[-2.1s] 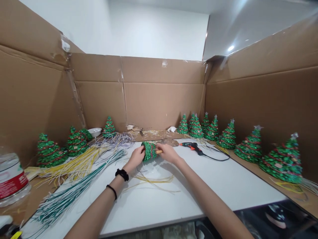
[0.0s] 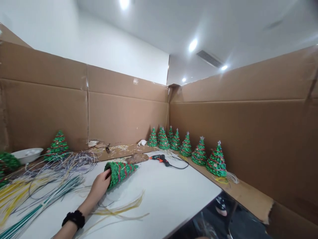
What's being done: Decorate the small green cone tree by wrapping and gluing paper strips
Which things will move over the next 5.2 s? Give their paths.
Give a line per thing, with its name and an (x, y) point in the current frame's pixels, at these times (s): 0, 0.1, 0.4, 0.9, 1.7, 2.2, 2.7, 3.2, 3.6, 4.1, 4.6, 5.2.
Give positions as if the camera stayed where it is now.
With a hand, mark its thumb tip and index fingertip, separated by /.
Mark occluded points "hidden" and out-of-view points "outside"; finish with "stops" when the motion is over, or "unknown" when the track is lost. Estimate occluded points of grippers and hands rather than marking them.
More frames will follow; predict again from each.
small green cone tree with red trim: (120, 172) (120, 173) (120, 173) (123, 174) (129, 177) stops
black and orange hot glue gun: (160, 158) (160, 158) (160, 158) (160, 158) (139, 162) (138, 161) (138, 160) (138, 160) (138, 159) stops
left hand: (114, 174)/(116, 174) (114, 174)/(117, 174) (116, 174)/(117, 174) (120, 175)/(121, 177) (124, 176)/(127, 178) stops

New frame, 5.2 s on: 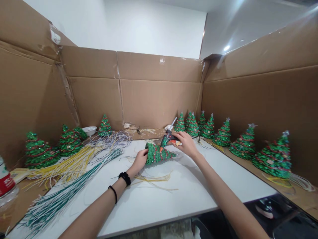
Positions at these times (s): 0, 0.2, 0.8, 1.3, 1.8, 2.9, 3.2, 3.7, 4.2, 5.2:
black and orange hot glue gun: (167, 137) (167, 138) (167, 138) (167, 138) (167, 138) (189, 139) (189, 143) stops
right hand: (172, 142)/(171, 135) (172, 142)/(171, 135) (173, 142)/(171, 135) (173, 141)/(171, 135) (172, 141)/(171, 135) (188, 142)/(192, 142) (189, 145)/(192, 144) (183, 137)/(183, 137) (160, 147)/(156, 145) (159, 150)/(156, 146)

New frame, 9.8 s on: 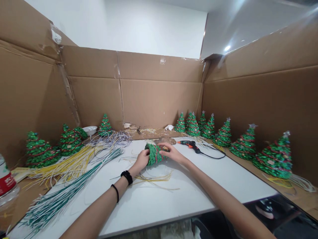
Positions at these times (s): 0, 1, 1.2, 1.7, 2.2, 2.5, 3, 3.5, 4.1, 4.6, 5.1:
right hand: (159, 152)/(157, 146) (159, 152)/(157, 146) (159, 152)/(157, 146) (158, 152)/(157, 147) (158, 152)/(157, 147) (162, 146)/(159, 143) (170, 137)/(169, 138) (164, 141)/(161, 146) (164, 140)/(161, 151) stops

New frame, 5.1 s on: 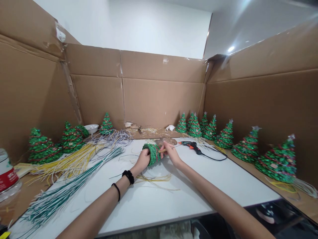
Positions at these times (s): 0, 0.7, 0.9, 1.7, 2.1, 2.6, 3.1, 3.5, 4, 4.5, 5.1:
left hand: (156, 153)/(158, 155) (155, 154)/(159, 155) (156, 154)/(159, 155) (154, 154)/(156, 155) (155, 153)/(157, 154) (155, 154)/(157, 154) (155, 154)/(157, 153) (157, 154)/(158, 155) (156, 155)/(158, 154) (150, 150)/(155, 153) (154, 150)/(158, 155)
right hand: (163, 140)/(161, 151) (163, 141)/(162, 152) (163, 142)/(163, 151) (175, 134)/(173, 142) (174, 135)/(175, 136) (176, 133)/(175, 145) (174, 134)/(171, 146) (168, 136)/(166, 151) stops

